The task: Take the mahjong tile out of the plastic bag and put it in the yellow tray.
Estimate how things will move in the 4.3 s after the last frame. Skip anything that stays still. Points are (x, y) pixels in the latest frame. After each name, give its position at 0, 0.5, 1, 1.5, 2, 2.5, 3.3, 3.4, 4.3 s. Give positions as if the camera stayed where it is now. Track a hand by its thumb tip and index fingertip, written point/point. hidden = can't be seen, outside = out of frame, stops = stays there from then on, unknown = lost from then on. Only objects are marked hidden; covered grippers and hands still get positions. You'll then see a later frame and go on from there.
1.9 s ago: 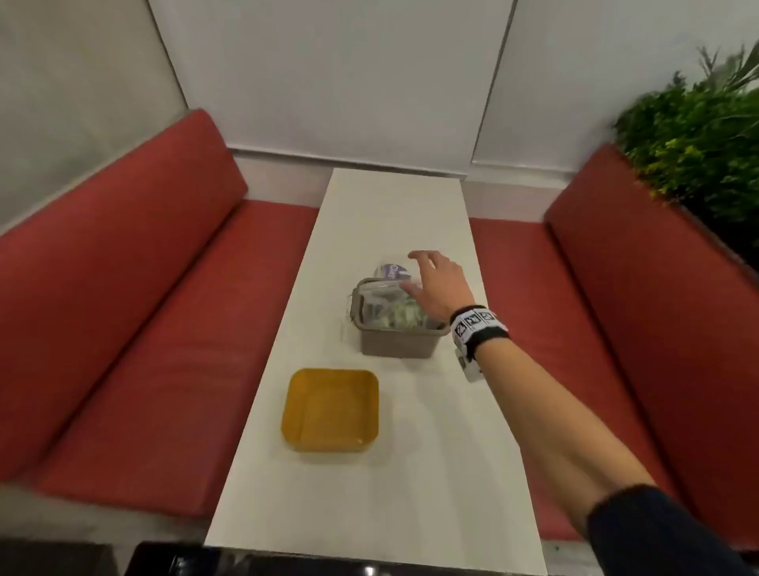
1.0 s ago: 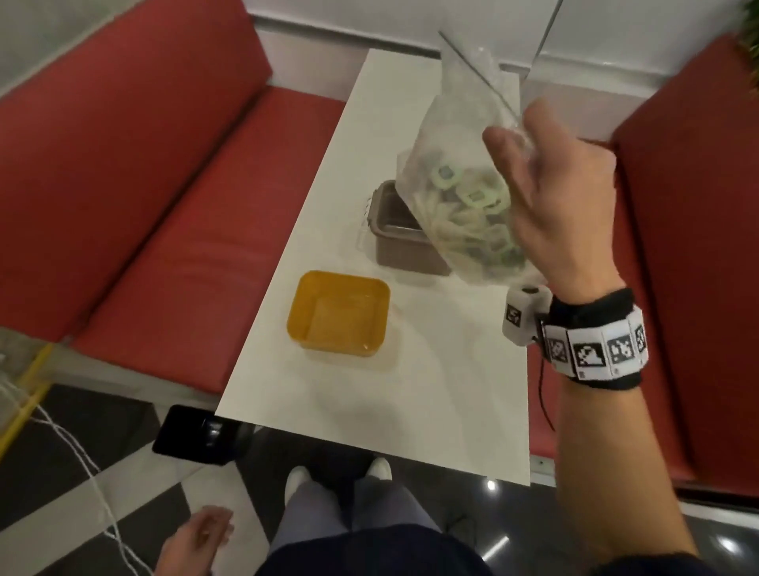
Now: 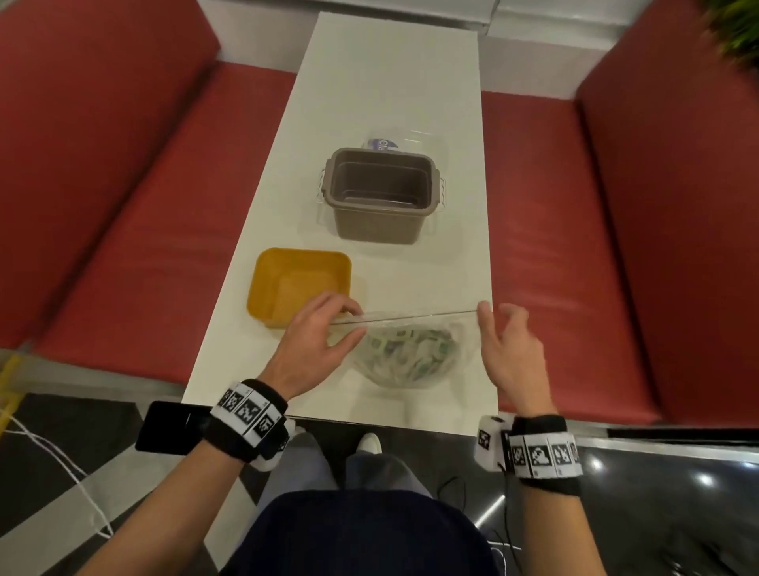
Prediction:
clear plastic bag of tiles: (407, 349) (407, 337) (406, 345) (397, 353) (396, 354) (394, 356) (405, 339) stops
left hand: (362, 330)/(359, 320) (411, 295)/(402, 298) (427, 293)/(423, 289) (415, 298)/(409, 290) (420, 289)/(416, 294) (412, 284)/(397, 283) (394, 300)/(387, 304) (376, 286)/(368, 285) (392, 325)/(378, 286)
right hand: (482, 306)/(496, 315) (423, 284)/(441, 253) (427, 281)/(430, 289) (420, 279)/(421, 290) (433, 286)/(433, 297) (426, 287)/(434, 305) (435, 325)/(438, 316) (469, 318)/(471, 309) (423, 345)/(445, 332)

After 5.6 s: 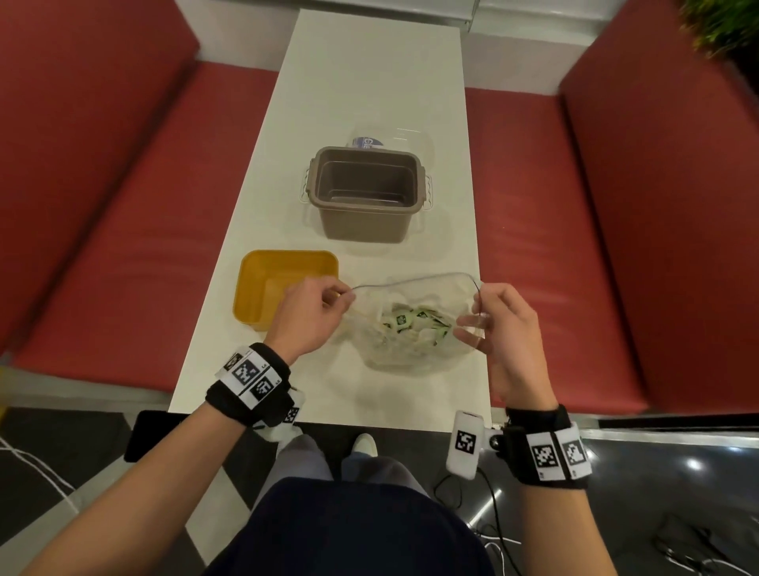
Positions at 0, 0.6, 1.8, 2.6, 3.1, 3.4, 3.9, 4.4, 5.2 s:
clear plastic bag of tiles: (413, 323) (414, 334) (411, 341) (415, 348) (410, 344) (412, 349) (420, 345) (413, 340) (413, 342)
left hand: (355, 296)/(355, 298) (371, 293)/(357, 305) (375, 309)/(385, 312) (374, 333)/(392, 334) (383, 364)/(378, 303) (384, 334)/(389, 309) (360, 327)/(362, 312) (374, 345)/(385, 314) (386, 369)/(382, 313)
right hand: (481, 294)/(474, 303) (478, 328)/(490, 340) (459, 345)/(457, 344) (466, 345)/(452, 341) (479, 359)/(451, 344) (453, 348)/(449, 315) (470, 370)/(475, 338) (460, 355)/(448, 326) (457, 367)/(442, 319)

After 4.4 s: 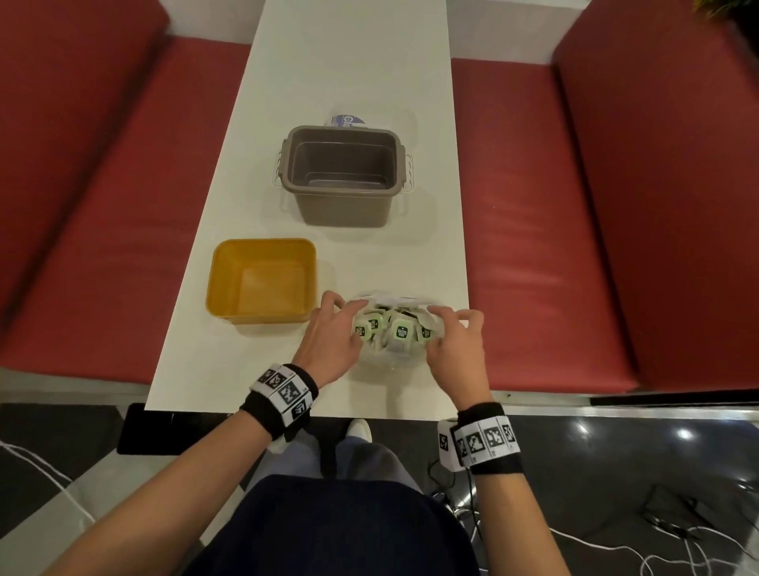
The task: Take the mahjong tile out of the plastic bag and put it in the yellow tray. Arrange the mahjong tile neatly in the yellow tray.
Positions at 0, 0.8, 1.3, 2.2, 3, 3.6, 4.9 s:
green and white mahjong tile: hidden hidden hidden (361, 303) (239, 258) stops
green and white mahjong tile: hidden hidden hidden (412, 308) (246, 261) stops
left hand: (353, 335)/(364, 303) (366, 360)/(361, 302) (393, 346)/(386, 326) (363, 307)/(365, 297) (236, 268)/(233, 241) (207, 290)/(209, 267) (212, 294)/(217, 279)
right hand: (442, 344)/(430, 313) (439, 356)/(423, 307) (424, 339)/(428, 313) (412, 310)/(405, 299) (245, 267)/(252, 261) (243, 252)/(238, 249) (241, 263)/(255, 268)

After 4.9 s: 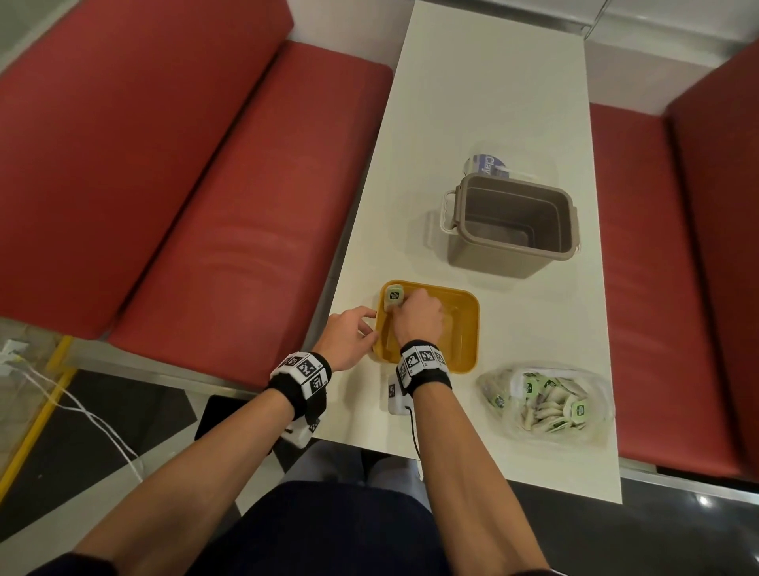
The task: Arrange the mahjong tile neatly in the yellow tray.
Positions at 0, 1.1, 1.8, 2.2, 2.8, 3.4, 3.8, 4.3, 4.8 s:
green and white mahjong tile: hidden hidden hidden hidden (550, 373) (420, 351) (408, 326) (414, 296) (395, 299)
left hand: (377, 331)/(377, 315) (548, 417)/(539, 383) (569, 402)/(567, 394) (589, 403)/(573, 380) (537, 366)/(542, 345) (414, 331)/(418, 322) (402, 333)/(402, 332) (370, 319)/(363, 309) (380, 331)/(371, 318)
right hand: (398, 301)/(409, 306) (583, 415)/(568, 389) (589, 403)/(593, 396) (591, 397)/(594, 398) (556, 355)/(563, 347) (441, 344)/(441, 340) (414, 314)/(409, 310) (417, 293)/(419, 291) (412, 297)/(415, 290)

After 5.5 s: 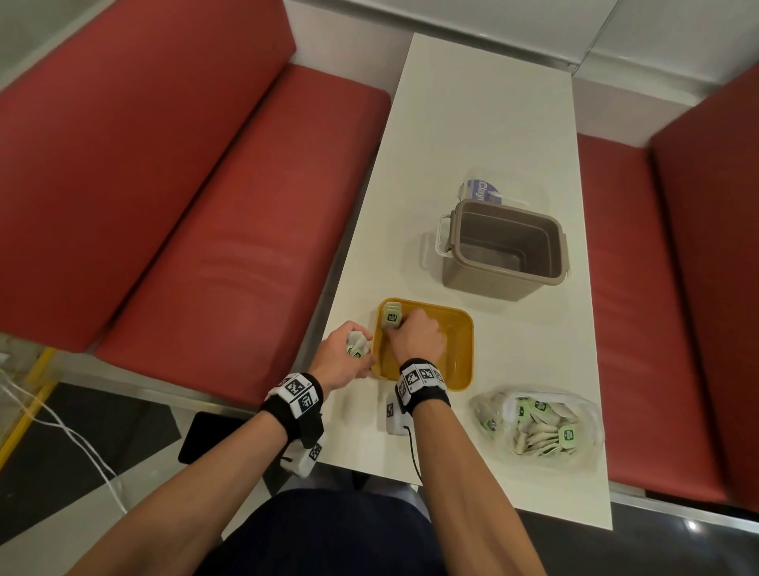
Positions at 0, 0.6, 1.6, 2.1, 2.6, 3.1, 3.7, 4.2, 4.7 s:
green and white mahjong tile: hidden (360, 337) (410, 327) (399, 318) (391, 325) (389, 324) (396, 316) (396, 316) hidden
green and white mahjong tile: hidden hidden hidden hidden hidden hidden (374, 342) (380, 346) (400, 329)
left hand: (376, 359)/(370, 342) (357, 331)/(358, 309) (388, 334)/(387, 323) (392, 332)/(391, 329) (371, 346)/(363, 341) (374, 352)/(371, 340) (373, 338)/(370, 303) (390, 329)/(376, 300) (391, 333)/(389, 328)
right hand: (390, 323)/(404, 327) (411, 310)/(413, 313) (410, 319)/(402, 317) (405, 317)/(407, 310) (396, 324)/(397, 321) (397, 326)/(402, 319) (397, 317)/(397, 319) (388, 352)/(395, 345) (399, 341)/(411, 327)

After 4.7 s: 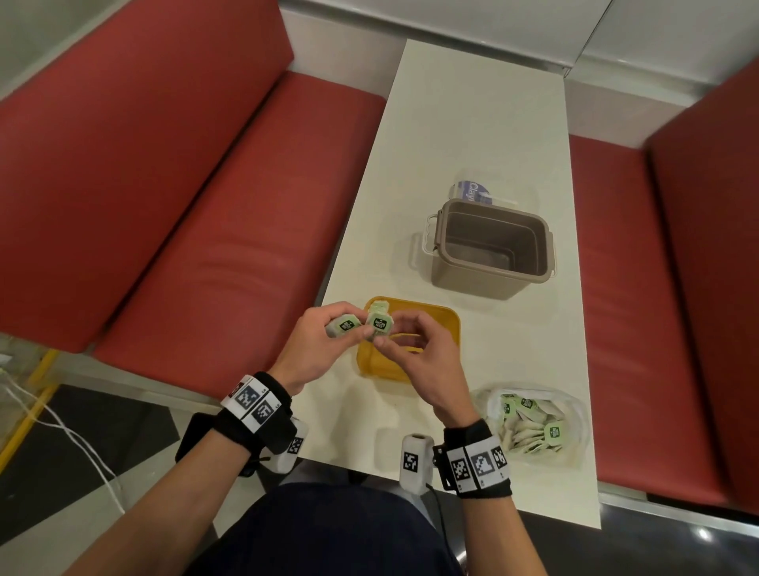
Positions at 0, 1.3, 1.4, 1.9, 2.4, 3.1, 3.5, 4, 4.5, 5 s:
green and white mahjong tile: (344, 324) (333, 345) (335, 343) (372, 314) (390, 318) (375, 334) stops
left hand: (372, 328)/(370, 323) (334, 356)/(337, 347) (333, 354)/(341, 344) (371, 330)/(368, 321) (372, 329)/(364, 320) (365, 354)/(358, 338) (367, 359)/(362, 340) (367, 351)/(356, 333) (491, 412)/(495, 403) (506, 456)/(502, 414)
right hand: (378, 336)/(391, 323) (378, 334)/(390, 325) (385, 326)/(395, 321) (384, 318)/(385, 320) (395, 323)/(400, 322) (376, 340)/(393, 328) (374, 341)/(377, 336) (377, 337)/(391, 328) (551, 397)/(547, 391) (534, 443)/(530, 432)

